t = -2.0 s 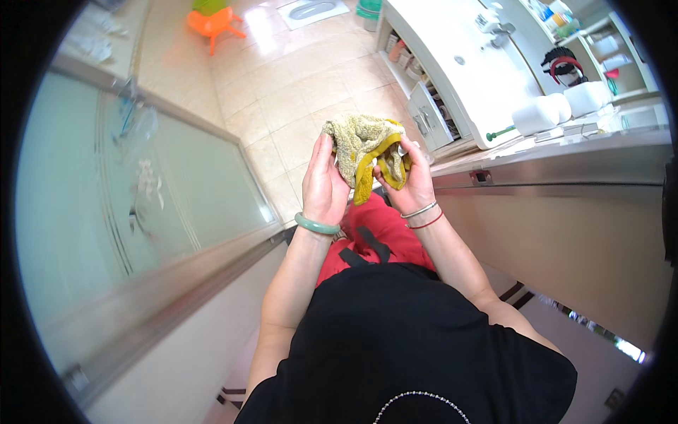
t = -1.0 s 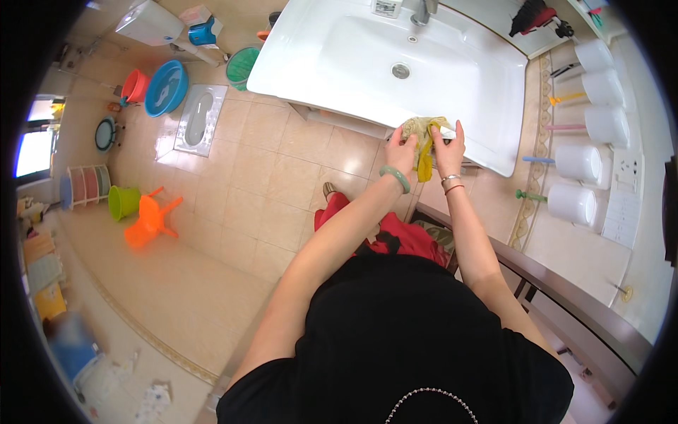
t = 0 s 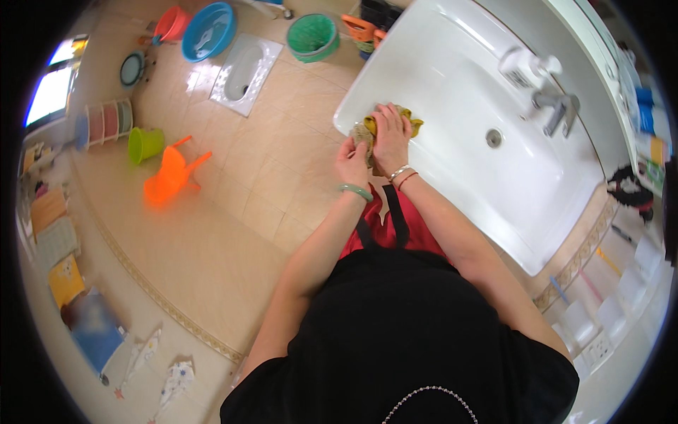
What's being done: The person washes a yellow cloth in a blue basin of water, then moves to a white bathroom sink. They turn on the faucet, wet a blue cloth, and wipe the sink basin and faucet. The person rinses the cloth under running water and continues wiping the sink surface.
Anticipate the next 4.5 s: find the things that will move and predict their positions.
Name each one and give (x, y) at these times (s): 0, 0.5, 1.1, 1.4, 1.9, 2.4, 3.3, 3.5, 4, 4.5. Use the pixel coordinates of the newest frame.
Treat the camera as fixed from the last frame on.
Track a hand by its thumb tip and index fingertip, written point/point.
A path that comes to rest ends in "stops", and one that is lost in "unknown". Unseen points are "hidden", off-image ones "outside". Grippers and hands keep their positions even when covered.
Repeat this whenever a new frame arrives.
yellow cloth: (386, 127) (346, 115) (202, 104) (177, 86) (152, 83) (137, 75) (170, 34) (180, 34) (208, 38) (212, 42)
left hand: (361, 141)/(358, 134) (326, 109)/(328, 106) (179, 109)/(197, 98) (168, 92)/(174, 86) (144, 93)/(147, 89) (129, 83)/(132, 77) (165, 38)/(168, 36) (174, 38)/(176, 34) (197, 39)/(199, 34) (210, 35)/(214, 38)
right hand: (373, 132)/(377, 114) (348, 103)/(357, 93) (201, 83)/(205, 87) (177, 68)/(180, 72) (151, 71)/(156, 70) (141, 62)/(141, 60) (175, 30)/(177, 27) (187, 31)/(188, 27) (214, 43)/(223, 36) (216, 41)/(220, 39)

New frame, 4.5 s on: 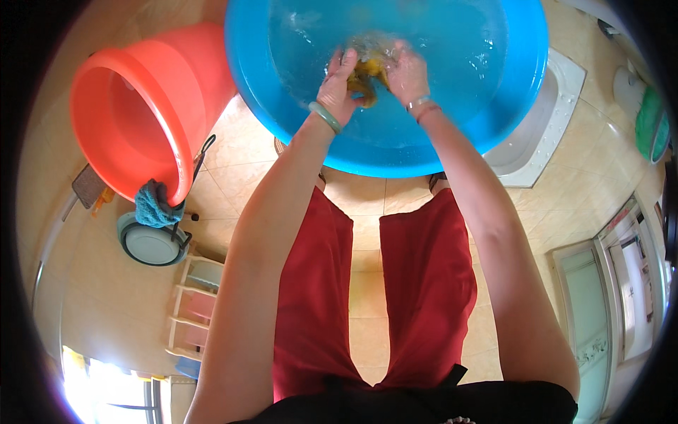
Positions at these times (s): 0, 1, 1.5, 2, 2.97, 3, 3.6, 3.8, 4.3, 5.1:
yellow cloth: (369, 70) (387, 80) (372, 85) (395, 74) (376, 101) (380, 103) (383, 96) (370, 67) (379, 90) (385, 80)
left hand: (352, 52)/(353, 51) (352, 56)/(351, 58) (370, 45)/(376, 46) (361, 59)/(377, 69) (381, 49)/(388, 54) (382, 49)/(392, 59) (354, 60)/(366, 65) (314, 55)/(328, 55) (373, 47)/(389, 58) (363, 55)/(370, 56)
right hand: (381, 60)/(385, 47) (420, 55)/(422, 54) (352, 121)/(366, 110) (349, 94)/(362, 92) (337, 151)/(361, 140) (330, 164)/(356, 152) (396, 65)/(397, 73) (414, 63)/(421, 61) (337, 154)/(359, 137) (415, 57)/(416, 72)

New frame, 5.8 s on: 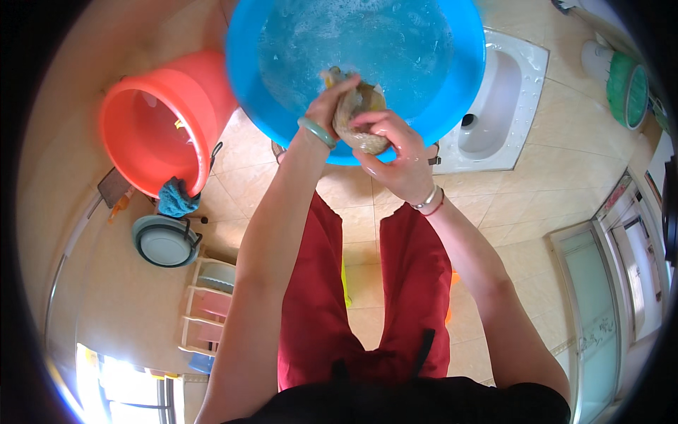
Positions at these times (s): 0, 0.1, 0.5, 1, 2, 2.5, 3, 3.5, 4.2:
yellow cloth: (358, 111) (370, 121) (407, 135) (390, 143) (422, 295) (414, 241) hidden hidden (287, 192)
left hand: (353, 78)/(364, 81) (350, 92)/(363, 93) (360, 92)/(407, 97) (371, 101)/(357, 88) (456, 311)/(454, 324) (402, 245)/(414, 245) (394, 180)/(395, 176) (389, 155)/(393, 152) (194, 178)/(164, 190)
right hand: (358, 150)/(365, 134) (378, 145)/(387, 122) (440, 80)/(397, 67) (449, 107)/(442, 72) (349, 224)/(286, 220) (343, 183)/(331, 202) (347, 113)/(342, 121) (341, 106)/(342, 101) (248, 140)/(256, 142)

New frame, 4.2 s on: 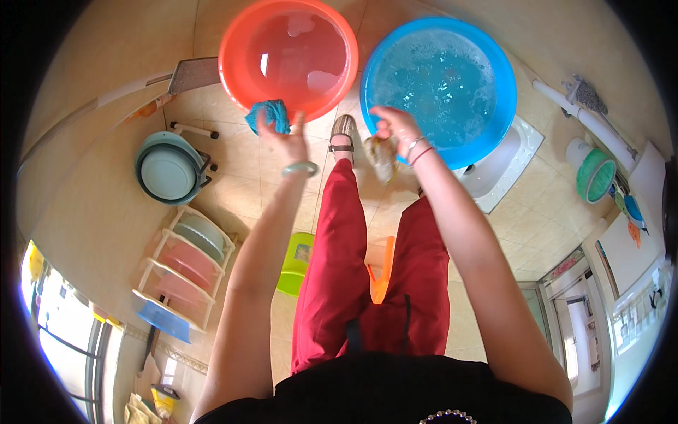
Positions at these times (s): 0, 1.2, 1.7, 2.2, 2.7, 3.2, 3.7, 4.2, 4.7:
yellow cloth: (381, 156) (509, 342) (558, 354) (591, 347) (611, 325) (619, 297) (628, 292) stops
blue cloth: (268, 117) (528, 308) (556, 361) (580, 344) (607, 317) (623, 295) (627, 285) (629, 268) (629, 266)
left hand: (307, 111)/(264, 106) (537, 286)/(542, 265) (567, 359)/(573, 344) (594, 340)/(588, 336) (620, 315)/(617, 310) (628, 299)/(628, 292) (633, 289)/(631, 284) (636, 271)/(636, 266) (644, 260)/(647, 256)
right hand: (375, 109)/(373, 113) (545, 308)/(541, 296) (565, 353)/(568, 346) (591, 347)/(592, 339) (613, 319)/(613, 320) (620, 291)/(624, 289) (627, 290)/(631, 288) (644, 279)/(643, 276) (645, 258)/(648, 257)

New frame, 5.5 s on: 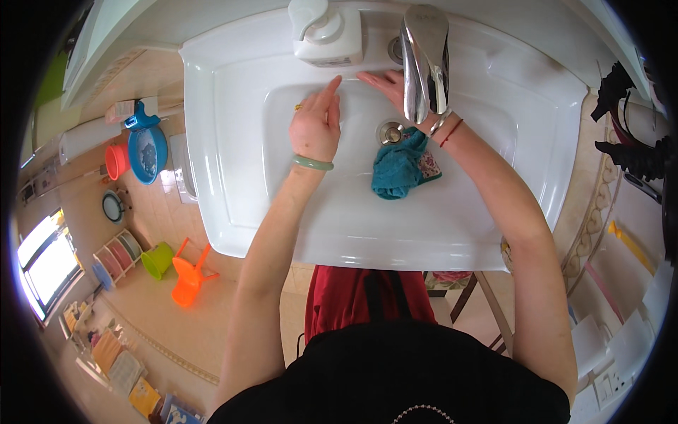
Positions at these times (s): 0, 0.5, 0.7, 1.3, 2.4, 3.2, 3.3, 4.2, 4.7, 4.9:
left hand: (335, 102)/(334, 83) (364, 76)/(368, 94) (359, 76)/(363, 96) (360, 74)/(367, 92) (360, 76)/(369, 89) (359, 76)/(368, 89) (358, 77)/(368, 88) (351, 74)/(359, 94) (343, 74)/(330, 92) (339, 75)/(329, 95)
right hand: (391, 87)/(370, 71) (386, 82)/(384, 72) (386, 79)/(387, 76) (386, 84)/(386, 74) (429, 71)/(396, 66) (387, 78)/(389, 71) stops

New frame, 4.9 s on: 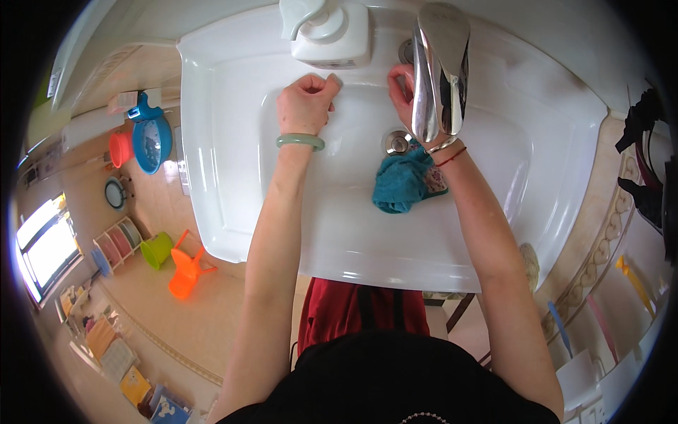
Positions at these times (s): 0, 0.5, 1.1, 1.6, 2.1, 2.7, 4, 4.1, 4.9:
left hand: (339, 79)/(328, 101) (335, 76)/(333, 90) (337, 77)/(337, 91) (339, 74)/(336, 91) (323, 96)/(324, 80) (292, 95)/(326, 74) (288, 88)/(334, 75) stops
right hand: (396, 85)/(397, 80) (390, 85)/(392, 82) (394, 94)/(372, 76) (385, 90)/(383, 80) (390, 91)/(372, 82) (383, 92)/(364, 78) (380, 95)/(361, 79) (384, 96)/(365, 79) (410, 95)/(385, 77)

